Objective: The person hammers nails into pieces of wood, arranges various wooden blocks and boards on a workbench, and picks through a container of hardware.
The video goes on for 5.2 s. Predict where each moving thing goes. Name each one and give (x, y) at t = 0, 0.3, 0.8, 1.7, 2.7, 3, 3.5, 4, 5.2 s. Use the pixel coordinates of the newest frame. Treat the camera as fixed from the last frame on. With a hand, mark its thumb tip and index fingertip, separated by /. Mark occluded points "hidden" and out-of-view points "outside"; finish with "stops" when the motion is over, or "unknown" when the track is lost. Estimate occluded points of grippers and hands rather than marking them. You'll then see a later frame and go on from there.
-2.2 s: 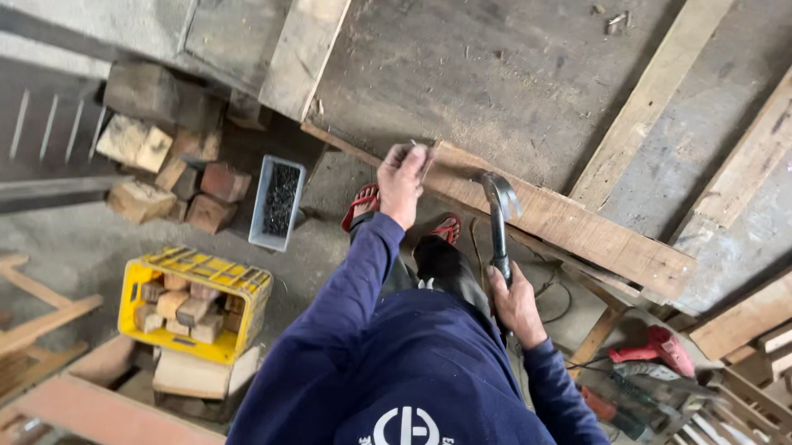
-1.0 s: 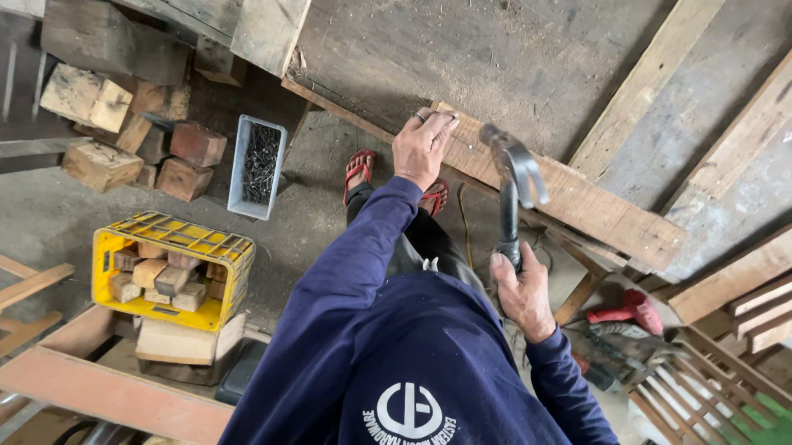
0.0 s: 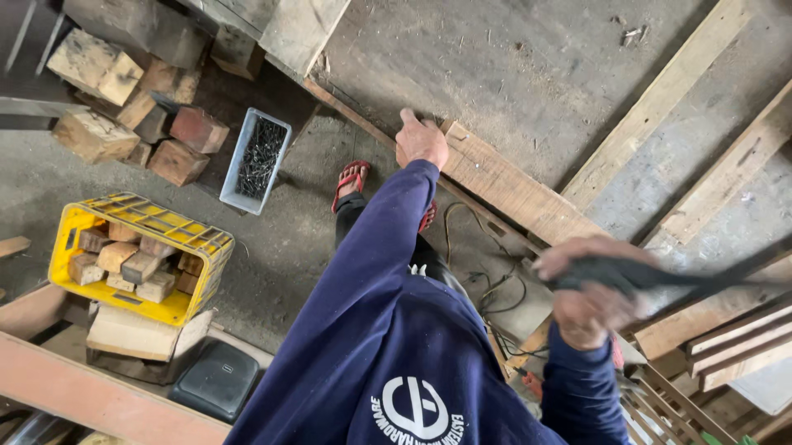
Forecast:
claw hammer with black grip: (699, 279) (532, 195) (536, 192) (491, 212) (507, 253) (504, 228) (497, 182) (490, 89) (595, 221)
wooden plank with blocks attached: (542, 208) (542, 208) (542, 208) (542, 208) (507, 191) (539, 223) (492, 20) outside outside
left hand: (426, 118)/(413, 116) (425, 121)/(412, 120) (423, 122)/(412, 120) (407, 120)/(403, 120) (494, 185)/(465, 154) (517, 203)/(486, 179) (439, 26)/(394, 33) outside (638, 218)/(631, 224)
right hand: (582, 300)/(586, 256) (525, 232)/(520, 238) (534, 236)/(532, 228) (495, 233)/(491, 235) (519, 304)/(515, 302) unknown

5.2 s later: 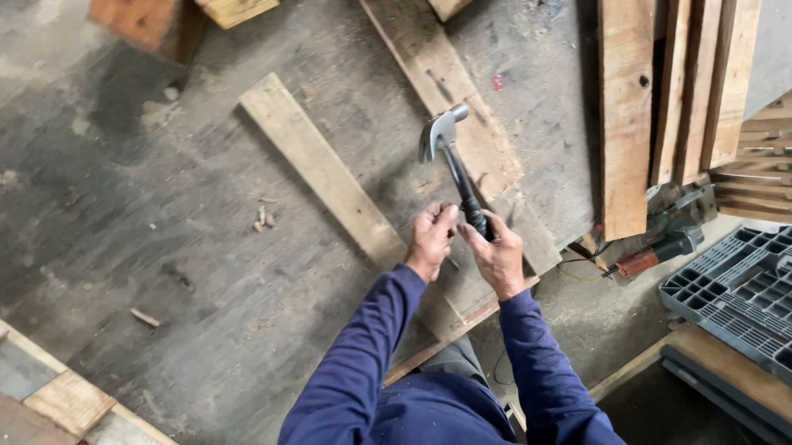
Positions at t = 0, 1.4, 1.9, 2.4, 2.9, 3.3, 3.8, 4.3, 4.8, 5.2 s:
claw hammer with black grip: (458, 171) (523, 72) stops
reddish-brown wooden block: (146, 22) outside (145, 42) (242, 330) (273, 387) (285, 393) (291, 390) (285, 396) (306, 377) (300, 377)
rough yellow-orange wooden block: (238, 9) outside (224, 24) (294, 293) (314, 344) (319, 343) (318, 352) (396, 279) (376, 310) (373, 313)
dark brown wooden block: hidden outside outside (305, 256) (333, 322) (343, 329) (345, 334) (347, 338) (342, 338) (338, 340)
left hand: (452, 209)/(458, 211) outside (193, 97)/(116, 29) (275, 349)/(216, 320) (300, 407)/(254, 376) (318, 400)/(262, 372) (313, 398)/(258, 372) (313, 403)/(256, 378) (326, 390)/(281, 356) (321, 389)/(272, 357)
right hand: (464, 228)/(476, 213) outside (279, 27)/outside (343, 272)/(299, 226) (370, 319)/(330, 285) (376, 328)/(334, 291) (365, 366)/(313, 315) (420, 299)/(387, 247) (401, 321)/(358, 287) (397, 333)/(359, 293)

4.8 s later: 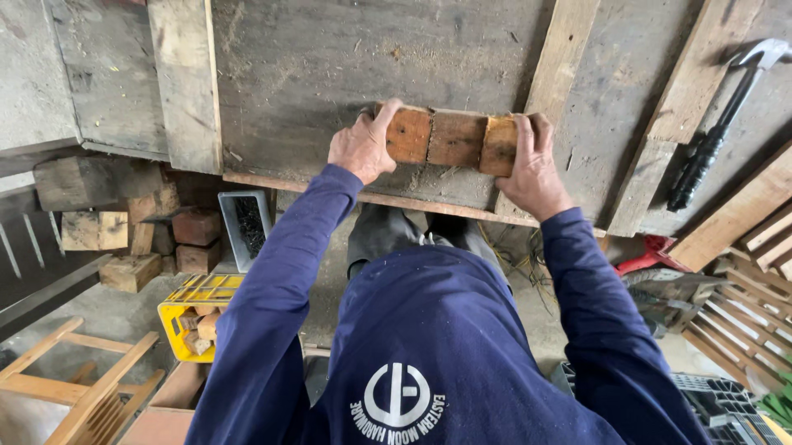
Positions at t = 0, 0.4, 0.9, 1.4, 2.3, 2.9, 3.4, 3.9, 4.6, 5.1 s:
reddish-brown wooden block: (407, 135) (399, 131) (398, 138) (424, 146) (424, 146) (381, 148) (383, 182) (378, 197) (389, 144) (377, 186)
rough yellow-orange wooden block: (500, 146) (489, 148) (490, 151) (632, 225) (620, 221) (611, 219) stops
dark brown wooden block: (455, 138) (446, 138) (446, 144) (474, 153) (474, 153) (435, 153) (467, 204) (466, 207) (472, 207) (478, 208)
left hand: (391, 166)/(396, 102) (384, 162)/(386, 96) (386, 169)/(385, 102) (462, 207)/(452, 193) (561, 163)/(555, 153) (372, 181)/(349, 113) (362, 209)/(363, 147) (367, 230)/(361, 163) (384, 186)/(356, 124) (357, 219)/(358, 157)
right hand: (502, 175)/(523, 111) (486, 181)/(509, 119) (488, 181)/(507, 120) (610, 249)/(672, 213) (623, 245)/(644, 202) (451, 201)/(461, 136) (472, 228)/(483, 179) (469, 237)/(486, 179) (474, 234)/(492, 188) (470, 233)/(498, 188)

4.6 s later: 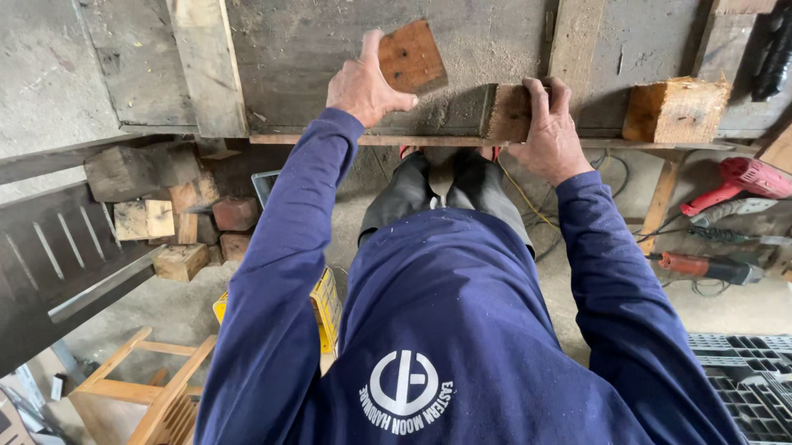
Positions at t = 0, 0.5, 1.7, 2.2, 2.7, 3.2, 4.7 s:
reddish-brown wooden block: (411, 57) (403, 110) (441, 93) (441, 93) (441, 93) (441, 93) hidden
dark brown wooden block: (509, 112) (515, 111) (555, 97) (555, 97) (555, 97) (555, 97) hidden
wooden plank with dark knot: (780, 148) (780, 148) (780, 148) outside outside outside (573, 108)
left hand: (409, 102)/(374, 38) (386, 146)/(380, 76) (474, 82)/(488, 77) (694, 103)/(700, 119) outside (709, 35)/(697, 25) (667, 161)/(651, 107)
right hand: (514, 144)/(528, 78) (508, 143)/(535, 77) (521, 142)/(570, 83) outside outside outside (702, 160)/(733, 104)

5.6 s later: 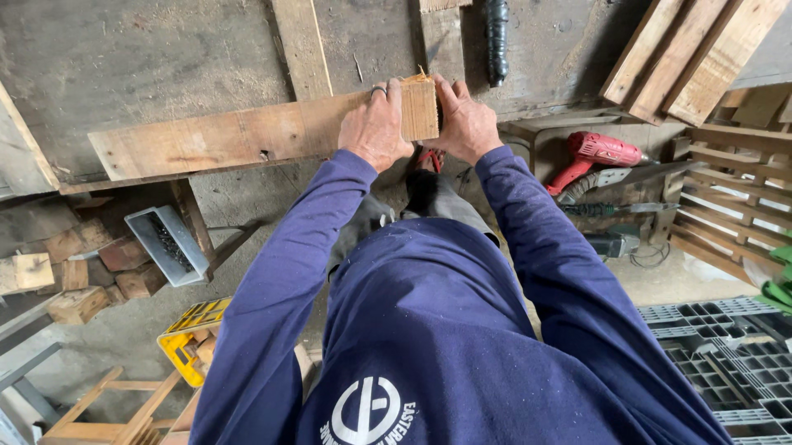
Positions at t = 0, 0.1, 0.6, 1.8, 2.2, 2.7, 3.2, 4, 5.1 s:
claw hammer with black grip: (496, 31) (496, 31) (496, 31) (533, 137) (532, 140) (523, 168) (483, 186) (472, 171) (532, 187)
wooden plank with dark knot: (266, 132) (265, 135) (260, 137) (315, 102) (325, 97) (320, 119) (295, 121) (281, 120) (279, 128)
metal nail: hidden hidden hidden (447, 57) (467, 49) (459, 60) (449, 86) (444, 92) (438, 87)
left hand: (406, 147)/(390, 81) (406, 148)/(389, 82) (348, 134)/(347, 117) (428, 90)/(417, 72) (445, 76)/(438, 70) (451, 80)/(445, 77) (450, 100)/(451, 91) (447, 105)/(451, 98) (401, 67)/(405, 49)
right hand: (422, 145)/(438, 73) (422, 143)/(437, 73) (474, 103)/(477, 67) (500, 179)/(501, 184) (508, 180)/(498, 186) (489, 225)/(496, 219) (467, 227)/(467, 220) (470, 220)/(475, 224) (479, 214)/(489, 206)

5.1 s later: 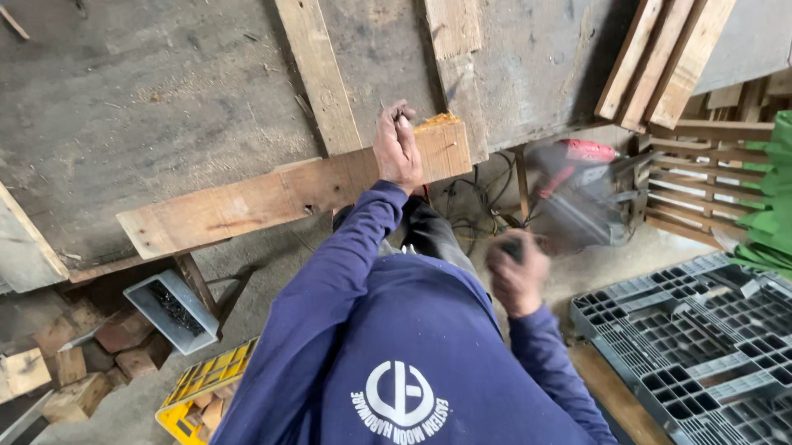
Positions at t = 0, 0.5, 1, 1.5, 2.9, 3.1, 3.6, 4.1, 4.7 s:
claw hammer with black grip: (554, 213) (478, 204) (464, 197) (469, 211) (473, 219) (631, 306) (638, 356) (628, 353) (470, 212)
metal nail: hidden hidden hidden (414, 161) (435, 151) (429, 153) (429, 153) (429, 153) hidden
left hand: (401, 119)/(402, 104) (394, 120)/(396, 103) (386, 110)/(392, 101) (415, 141)/(418, 143) (437, 154)/(444, 144) (395, 123)/(398, 101) (386, 125)/(384, 112) (383, 120)/(382, 113) (383, 118)/(385, 114)
right hand: (496, 239)/(502, 230) (475, 227)/(477, 233) (459, 232)/(462, 237) (464, 242)/(462, 248) (467, 258)/(471, 263) (516, 303)/(507, 281) (539, 324)/(527, 279) (520, 317)/(505, 277) (466, 239)/(471, 250)

